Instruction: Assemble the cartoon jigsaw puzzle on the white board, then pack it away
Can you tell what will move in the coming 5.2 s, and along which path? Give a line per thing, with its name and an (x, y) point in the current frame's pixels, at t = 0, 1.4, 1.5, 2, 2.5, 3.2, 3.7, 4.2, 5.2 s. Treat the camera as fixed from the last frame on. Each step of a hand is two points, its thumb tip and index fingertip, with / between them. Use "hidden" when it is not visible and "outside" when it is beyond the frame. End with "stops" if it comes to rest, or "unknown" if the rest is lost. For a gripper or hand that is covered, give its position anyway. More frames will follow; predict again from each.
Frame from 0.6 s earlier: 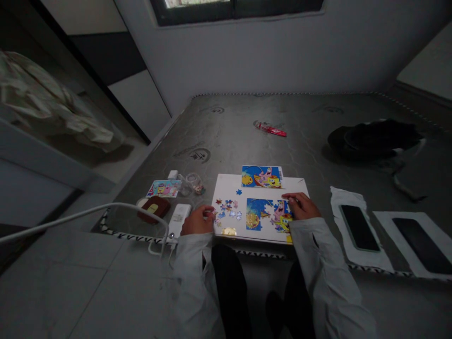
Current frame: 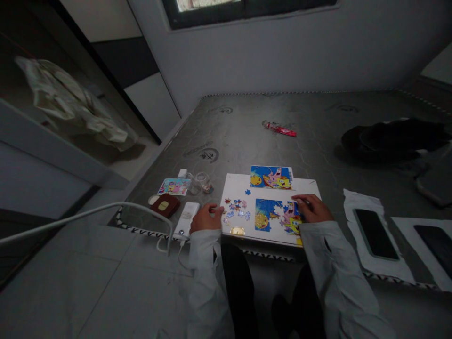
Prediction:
left hand: (221, 208)/(217, 208) (245, 205)/(246, 199) (246, 203)/(248, 198) (250, 200)/(252, 197) (256, 201)/(258, 199) (257, 201)/(260, 199) (258, 201)/(260, 198) (282, 212)/(273, 206) (281, 220)/(278, 208)
right hand: (298, 200)/(293, 198) (298, 198)/(293, 198) (296, 200)/(294, 198) (288, 219)/(284, 204) (287, 220)/(285, 207) (287, 220)/(285, 208) (288, 218)/(287, 208) (290, 210)/(286, 208) (287, 213)/(289, 214)

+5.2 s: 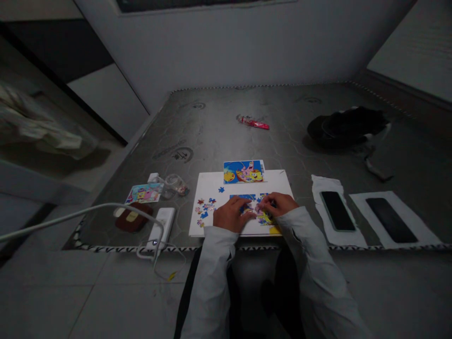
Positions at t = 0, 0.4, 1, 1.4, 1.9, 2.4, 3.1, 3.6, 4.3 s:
left hand: (254, 213)/(250, 202) (249, 209)/(250, 207) (249, 209)/(250, 207) (249, 209)/(250, 207) (250, 209)/(252, 208) (240, 203)/(242, 201) (197, 203)/(198, 200) (196, 209)/(195, 205) (210, 207)/(207, 207)

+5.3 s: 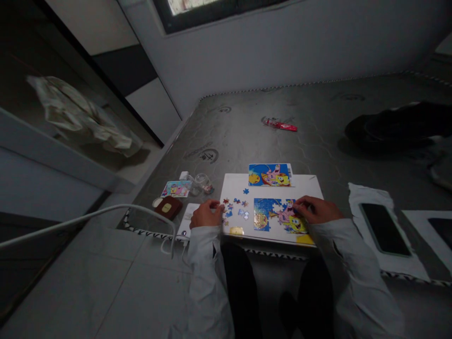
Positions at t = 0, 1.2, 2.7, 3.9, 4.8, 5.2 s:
left hand: (222, 206)/(218, 205) (227, 206)/(225, 203) (227, 203)/(226, 200) (222, 208)/(219, 203) (227, 212)/(224, 209) (229, 212)/(223, 211)

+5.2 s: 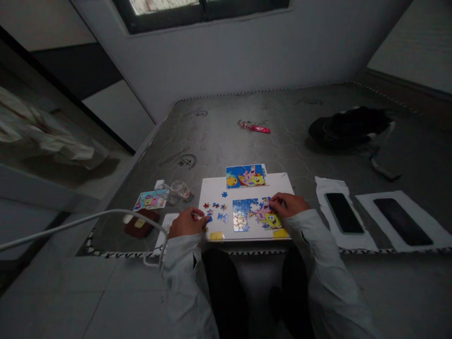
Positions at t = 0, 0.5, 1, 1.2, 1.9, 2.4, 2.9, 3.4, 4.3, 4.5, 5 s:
left hand: (208, 217)/(202, 217) (207, 216)/(201, 217) (203, 216)/(199, 215) (203, 217)/(200, 216) (202, 216)/(199, 216) (198, 212)/(197, 213) (200, 213)/(199, 215) (204, 214)/(199, 213) (203, 219)/(196, 216) (206, 229)/(198, 224) (205, 230)/(201, 226)

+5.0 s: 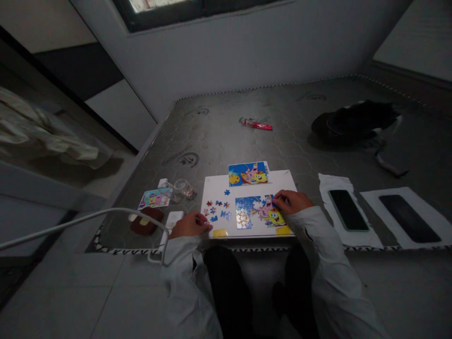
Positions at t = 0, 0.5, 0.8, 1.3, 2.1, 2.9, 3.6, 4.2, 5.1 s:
blue jigsaw piece: (214, 218) (214, 218) (214, 218) (215, 219) (216, 222) (231, 206) (234, 212) (238, 214) (229, 217)
left hand: (209, 227)/(204, 224) (206, 227)/(203, 222) (208, 222)/(204, 218) (215, 220)/(210, 220) (219, 225)/(215, 221) (230, 210)/(231, 204) (230, 209)/(233, 207) (234, 210)/(237, 208) (225, 213)/(229, 212)

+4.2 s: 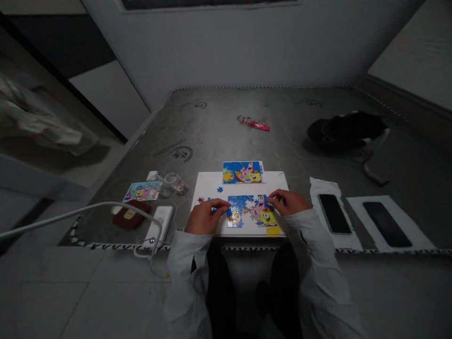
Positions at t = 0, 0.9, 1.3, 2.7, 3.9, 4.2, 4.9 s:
blue jigsaw piece: (230, 212) (220, 215) (241, 209) (254, 199) (257, 202) (256, 201) (252, 205)
left hand: (225, 208)/(228, 206) (216, 211)/(220, 210) (237, 206)/(239, 205) (247, 203)/(249, 200) (239, 201)/(241, 200) (245, 205)/(247, 201) (250, 205)/(250, 203)
right hand: (269, 200)/(269, 200) (266, 201)/(266, 201) (260, 203)/(259, 202) (260, 198)/(259, 193) (260, 198)/(256, 196) (259, 198)/(255, 197) (255, 201)/(251, 200)

